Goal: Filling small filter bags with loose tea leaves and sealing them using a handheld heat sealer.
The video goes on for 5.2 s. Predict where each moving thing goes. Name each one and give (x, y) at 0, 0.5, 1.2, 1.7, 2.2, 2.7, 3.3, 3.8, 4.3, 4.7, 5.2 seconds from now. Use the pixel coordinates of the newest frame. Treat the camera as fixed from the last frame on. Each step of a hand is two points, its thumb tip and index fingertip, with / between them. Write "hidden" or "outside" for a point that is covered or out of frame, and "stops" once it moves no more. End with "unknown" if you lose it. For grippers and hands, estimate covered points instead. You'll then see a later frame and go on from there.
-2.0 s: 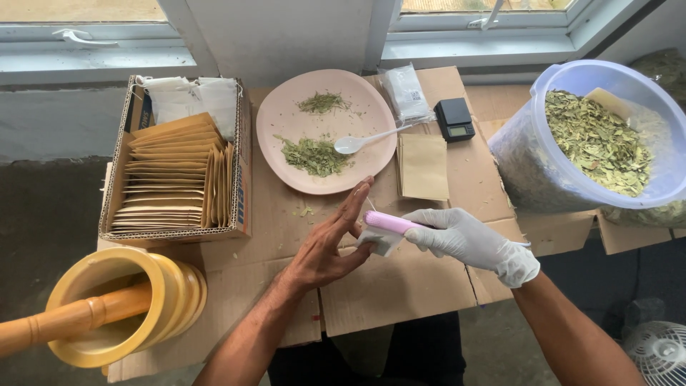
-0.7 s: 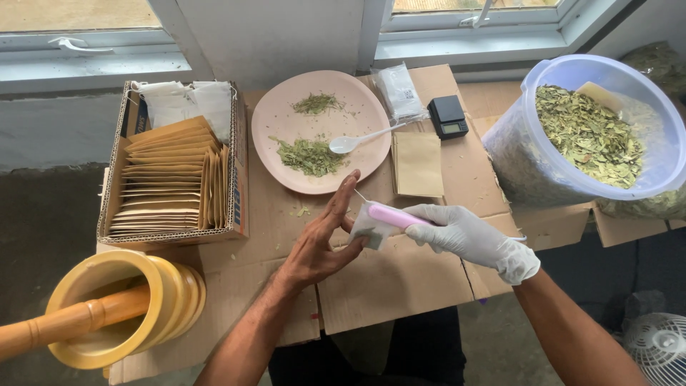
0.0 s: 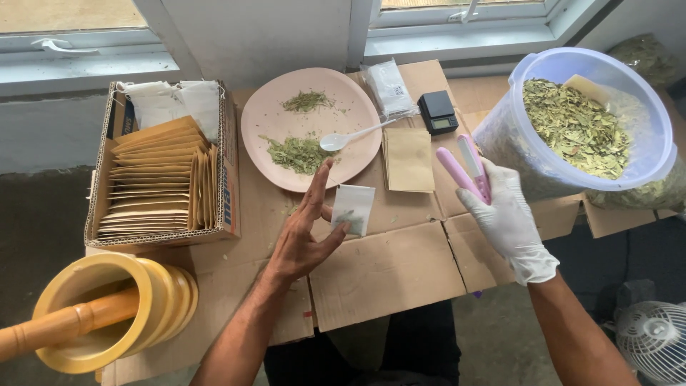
pink handheld heat sealer: (474, 182) (485, 181) (489, 190) stops
white filter bag with tea leaves: (353, 210) (341, 200) (328, 192) (322, 193) (320, 192) (318, 192) (324, 195) (336, 196) (346, 201) (368, 165) (374, 184)
brown kraft paper pouch: (409, 160) (409, 160) (409, 160) (409, 160) (412, 155) (414, 158) (380, 157) (335, 223) (332, 211) stops
left hand: (345, 227)/(326, 170) (334, 215)/(309, 161) (321, 205)/(291, 157) (321, 207)/(286, 158) (318, 206)/(283, 156) (314, 207)/(278, 155) (321, 208)/(284, 153) (329, 211)/(297, 149) (338, 219)/(320, 157) (329, 216)/(280, 152) (328, 213)/(275, 150)
right hand: (456, 193)/(477, 158) (454, 186)/(486, 158) (447, 185)/(465, 150) (412, 195)/(412, 173) (429, 180)/(425, 172) (423, 185)/(422, 178) (397, 147)/(391, 121) (345, 190)/(339, 136) (346, 193)/(349, 173) (363, 155)/(361, 134) (372, 181)/(361, 171)

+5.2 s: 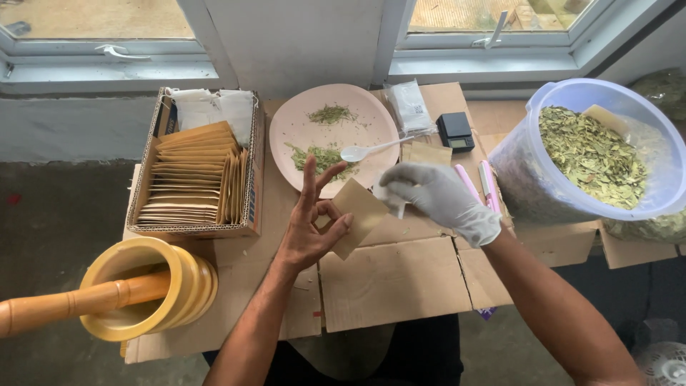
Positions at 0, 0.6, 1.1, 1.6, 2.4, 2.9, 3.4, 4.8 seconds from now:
white filter bag with tea leaves: (390, 195) (381, 246) (389, 242) (388, 234) hidden hidden hidden (382, 202)
brown kraft paper pouch: (353, 218) (360, 224) (372, 223) (370, 224) (370, 222) (369, 227) (377, 228) (362, 221)
left hand: (346, 219)/(304, 157) (360, 237)/(338, 167) (378, 239)/(377, 194) (373, 243)/(374, 202) (369, 249)/(367, 175) (376, 242)/(377, 193) (387, 250)/(386, 196) (385, 243)/(353, 191)
right hand: (389, 192)/(380, 182) (375, 218)/(368, 213) (365, 224)/(376, 225) (371, 214)/(372, 219) (376, 223)/(376, 209) (375, 233)/(367, 210) (393, 226)/(390, 225) (389, 192)/(383, 183)

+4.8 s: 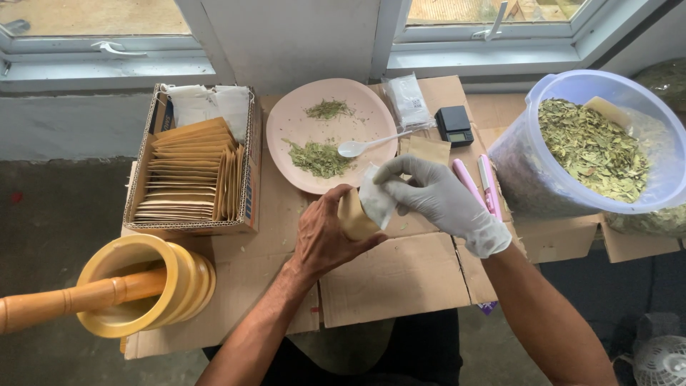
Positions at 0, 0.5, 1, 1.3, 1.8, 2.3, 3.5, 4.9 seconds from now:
white filter bag with tea leaves: (376, 197) (369, 195) (366, 194) (361, 195) hidden hidden hidden hidden
brown kraft paper pouch: (358, 217) (352, 212) (351, 211) (347, 209) (346, 209) (344, 211) (344, 210) (348, 216)
left hand: (381, 239)/(348, 187) (380, 236)/(340, 182) (378, 231)/(340, 184) (373, 223)/(336, 181) (365, 219)/(336, 184) (355, 218)/(337, 184) (352, 221)/(343, 188) (358, 221)/(346, 204)
right hand: (383, 188)/(377, 179) (373, 201)/(371, 145) (366, 204)/(367, 196) (366, 207)/(364, 202) (360, 207)/(356, 203) (357, 213)/(352, 204) (336, 229)/(333, 209) (331, 239)/(333, 232)

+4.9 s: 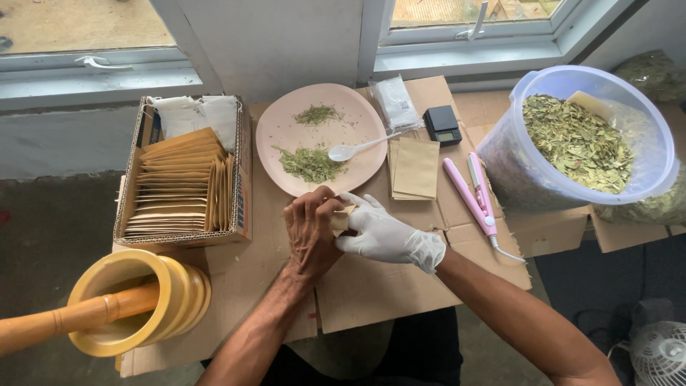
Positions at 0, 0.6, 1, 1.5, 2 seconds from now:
left hand: (351, 224)/(338, 207) (345, 225)/(340, 198) (349, 222)/(336, 204) (347, 222)/(335, 201) (355, 212)/(323, 199)
right hand: (324, 244)/(326, 237) (331, 242)/(319, 220) (325, 244)/(316, 226) (333, 230)/(327, 223) (349, 219)/(352, 206)

